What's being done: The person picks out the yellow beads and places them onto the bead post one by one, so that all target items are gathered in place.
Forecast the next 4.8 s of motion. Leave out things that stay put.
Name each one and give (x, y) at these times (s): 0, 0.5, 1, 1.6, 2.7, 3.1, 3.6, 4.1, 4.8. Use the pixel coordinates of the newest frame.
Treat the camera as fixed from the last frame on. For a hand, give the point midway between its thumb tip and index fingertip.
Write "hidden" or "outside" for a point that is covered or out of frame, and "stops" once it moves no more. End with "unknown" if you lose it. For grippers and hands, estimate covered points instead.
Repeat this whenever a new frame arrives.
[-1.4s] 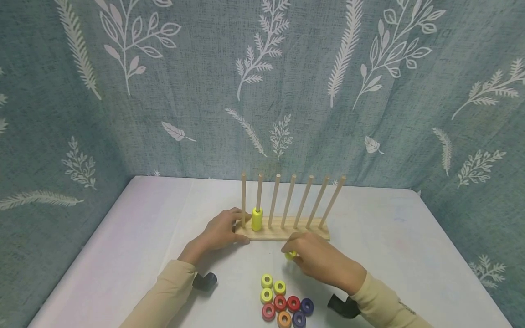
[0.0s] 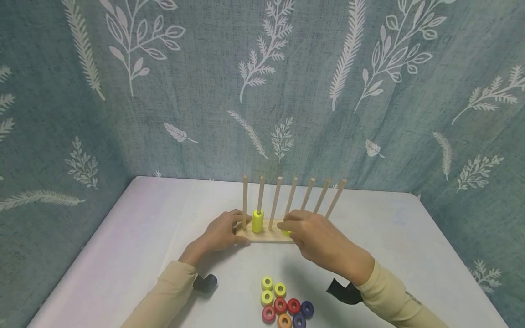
yellow ring bead: (286, 232) (283, 225) (277, 216) (272, 202) (262, 178) (259, 210) stops
right hand: (279, 230) (274, 223) (267, 214) (262, 202) (252, 177) (254, 179) (264, 198) (271, 230) (270, 270)

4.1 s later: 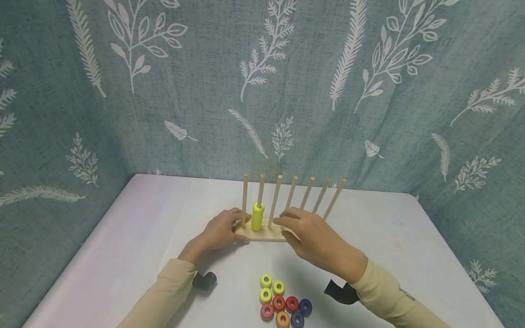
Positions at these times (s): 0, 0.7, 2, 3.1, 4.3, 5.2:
yellow ring bead: (279, 288) (279, 288) (282, 290) (295, 279) (299, 246) (280, 212)
right hand: (271, 228) (269, 269) (273, 293) (283, 281) (289, 248) (273, 222)

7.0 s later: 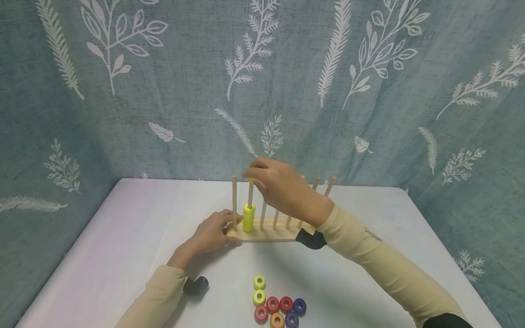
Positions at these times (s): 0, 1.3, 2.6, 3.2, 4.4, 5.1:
yellow ring bead: (251, 179) (250, 204) stops
yellow ring bead: (259, 282) (259, 282) (259, 282) (261, 285) (278, 268) (278, 254)
right hand: (243, 180) (253, 219) (255, 287) (255, 289) (270, 268) (270, 251)

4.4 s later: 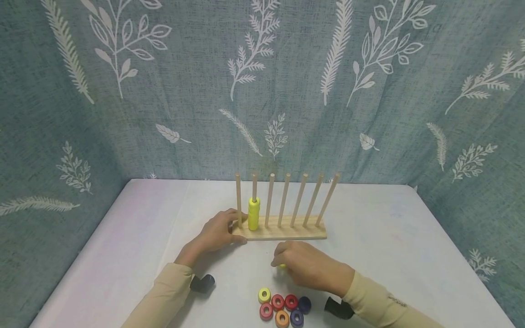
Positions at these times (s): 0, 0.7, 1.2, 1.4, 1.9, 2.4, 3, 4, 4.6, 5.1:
yellow ring bead: (281, 266) (282, 252) hidden hidden hidden hidden (263, 197) (257, 178) (254, 196) (254, 196)
right hand: (274, 266) (273, 249) (272, 242) (272, 237) (270, 227) (264, 211) (254, 197) (246, 178) (244, 179) (247, 203)

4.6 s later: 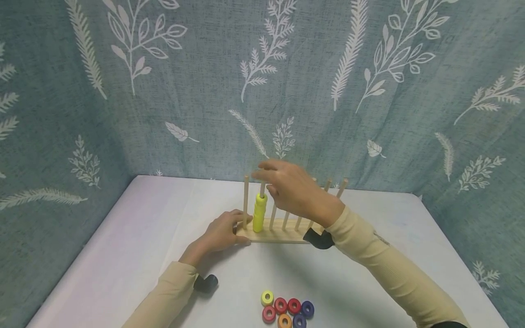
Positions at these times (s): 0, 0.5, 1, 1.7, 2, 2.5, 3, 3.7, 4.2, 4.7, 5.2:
yellow ring bead: (267, 298) (267, 298) (267, 298) (267, 298) (269, 298) (269, 291) (270, 286) (273, 279) (276, 272) (279, 262) (281, 251)
right hand: (254, 181) (257, 204) (261, 250) (263, 294) (260, 302) (263, 296) (263, 290) (265, 281) (268, 272) (269, 262) (271, 250)

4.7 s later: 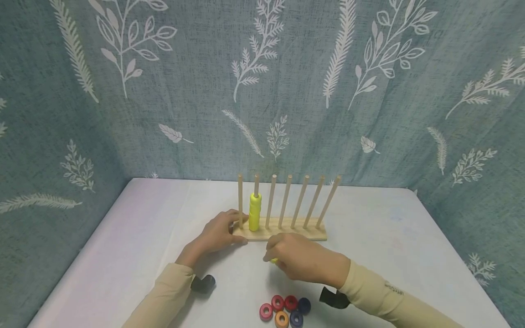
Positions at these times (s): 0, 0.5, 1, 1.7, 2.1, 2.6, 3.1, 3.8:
yellow ring bead: (274, 261) (275, 250) (275, 236) (273, 211) (272, 198) (268, 186) (262, 179) (255, 179)
right hand: (264, 261) (265, 249) (265, 235) (264, 212) (264, 201) (259, 188) (254, 180) (245, 178)

